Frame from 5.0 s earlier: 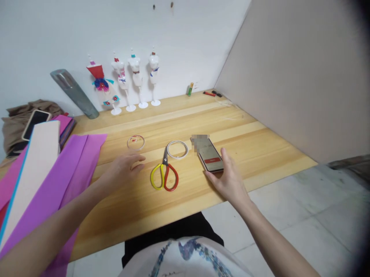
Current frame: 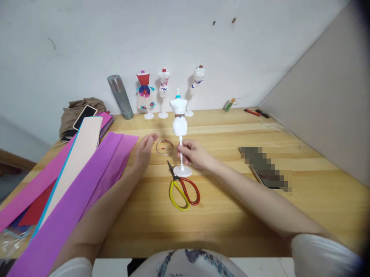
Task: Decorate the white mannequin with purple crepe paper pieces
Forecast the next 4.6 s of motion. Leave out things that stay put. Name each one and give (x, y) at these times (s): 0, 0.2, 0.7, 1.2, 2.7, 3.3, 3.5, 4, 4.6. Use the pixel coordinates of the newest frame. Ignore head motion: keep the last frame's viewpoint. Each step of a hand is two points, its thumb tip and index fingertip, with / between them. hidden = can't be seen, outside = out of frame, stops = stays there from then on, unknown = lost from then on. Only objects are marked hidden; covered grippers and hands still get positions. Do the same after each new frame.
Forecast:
white mannequin with teal neck: (180, 118) (176, 132) (176, 142) (173, 150) (169, 149) (170, 149) (170, 144) (164, 153) (157, 164)
left hand: (152, 137)/(157, 135) (162, 137)/(167, 135) (178, 149)/(177, 144) (177, 144)/(172, 143) (169, 148)/(180, 141) (170, 149)/(182, 143) (171, 146)/(177, 136) unknown
right hand: (174, 145)/(179, 153) (171, 165)/(176, 170) (178, 144)/(176, 145) (173, 150)/(168, 148) (184, 148)/(190, 148) (184, 146)/(191, 152) (184, 144)/(187, 147) (171, 174)/(171, 172) (183, 156)/(185, 155)

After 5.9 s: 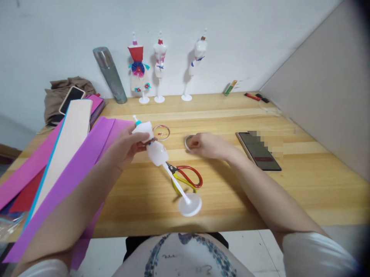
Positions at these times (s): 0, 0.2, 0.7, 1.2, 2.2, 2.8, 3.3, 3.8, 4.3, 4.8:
white mannequin with teal neck: (152, 145) (158, 164) (157, 166) stops
white tape roll: (193, 143) (190, 142) (184, 139) (172, 144) (174, 134) (179, 126) (177, 130) (178, 131) (177, 134) (171, 127)
left hand: (153, 136)/(150, 131) (158, 154)/(154, 152) (159, 159)/(154, 162) (151, 143)/(153, 130) (167, 138)/(171, 135) (163, 128)/(168, 125) (163, 127)/(165, 128) (165, 135)/(162, 139) (164, 137)/(162, 139) (165, 139)/(163, 144)
right hand: (191, 150)/(193, 152) (184, 148)/(186, 150) (186, 147)/(190, 148) (180, 155)/(182, 150) (180, 139)/(180, 137) (187, 133)/(187, 134) (186, 136)/(186, 136) (188, 134)/(190, 137) (187, 137)/(188, 140) (184, 129)/(186, 131)

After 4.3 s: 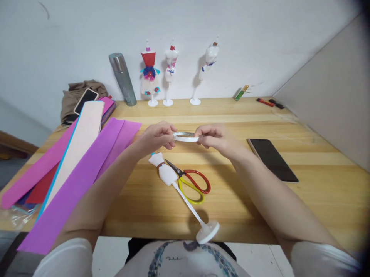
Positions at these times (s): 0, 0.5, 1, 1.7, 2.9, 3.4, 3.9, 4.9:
white tape roll: (186, 137) (180, 129) (185, 127) (165, 104) (154, 100) (143, 92) (158, 98) (170, 111)
red and yellow scissors: (188, 179) (188, 179) (188, 179) (188, 179) (187, 166) (194, 140) (201, 138) (199, 139)
short strip of white tape: hidden hidden hidden (194, 118) (177, 104) (174, 99) (182, 104) (193, 117)
left hand: (173, 139)/(170, 141) (175, 141)/(172, 146) (174, 131)/(164, 135) (147, 111)/(146, 114) (136, 109)/(134, 107) (130, 107)/(128, 105) (142, 107)/(136, 115) (152, 118)/(146, 123)
right hand: (196, 140)/(197, 143) (193, 132)/(195, 134) (206, 126)/(207, 128) (205, 123)/(208, 125) (190, 168)/(182, 165) (194, 149)/(185, 142) (209, 124)/(185, 138) (201, 126)/(185, 139)

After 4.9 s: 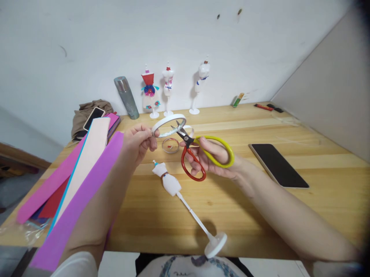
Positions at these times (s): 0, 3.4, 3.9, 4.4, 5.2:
white tape roll: (169, 125) (137, 112) (149, 118) (169, 133) (187, 142)
red and yellow scissors: (198, 149) (201, 186) stops
short strip of white tape: (190, 130) hidden (199, 145) hidden hidden
left hand: (154, 133)/(149, 137) (119, 120)/(115, 121) (130, 124)/(125, 125) (156, 135)/(154, 138) (170, 147)/(162, 149)
right hand: (197, 138)/(185, 149) (191, 167)/(186, 170) (199, 147)/(197, 149) (212, 144)/(208, 146) (204, 129)/(202, 144)

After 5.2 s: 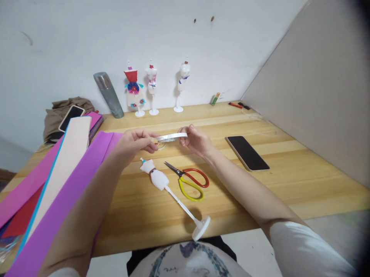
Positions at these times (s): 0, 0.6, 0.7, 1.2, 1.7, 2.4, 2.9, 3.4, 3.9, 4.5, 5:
white tape roll: (172, 137) (159, 127) (156, 125) (163, 133) (166, 135) (172, 137) (173, 137) (176, 138) (173, 134) (161, 134) (172, 139)
red and yellow scissors: (187, 178) (187, 178) (187, 178) (197, 172) (182, 164) (178, 158) (178, 158) (179, 158) (179, 158) (191, 165) (192, 173)
left hand: (157, 142)/(149, 145) (150, 131)/(141, 135) (150, 131)/(142, 136) (154, 134)/(148, 139) (155, 135)/(149, 140) (162, 137)/(155, 142) (165, 139)/(158, 143) (167, 140)/(160, 144) (166, 142)/(157, 146) (156, 135)/(149, 139) (165, 146)/(155, 148)
right hand: (187, 124)/(186, 138) (183, 139)/(186, 139) (183, 163)/(185, 161) (195, 181)/(184, 163) (189, 153)/(168, 166) (176, 147)/(164, 159) (175, 149)/(166, 157) (176, 149)/(167, 158) (173, 149)/(168, 158) (180, 163)/(176, 168) (200, 158)/(191, 145)

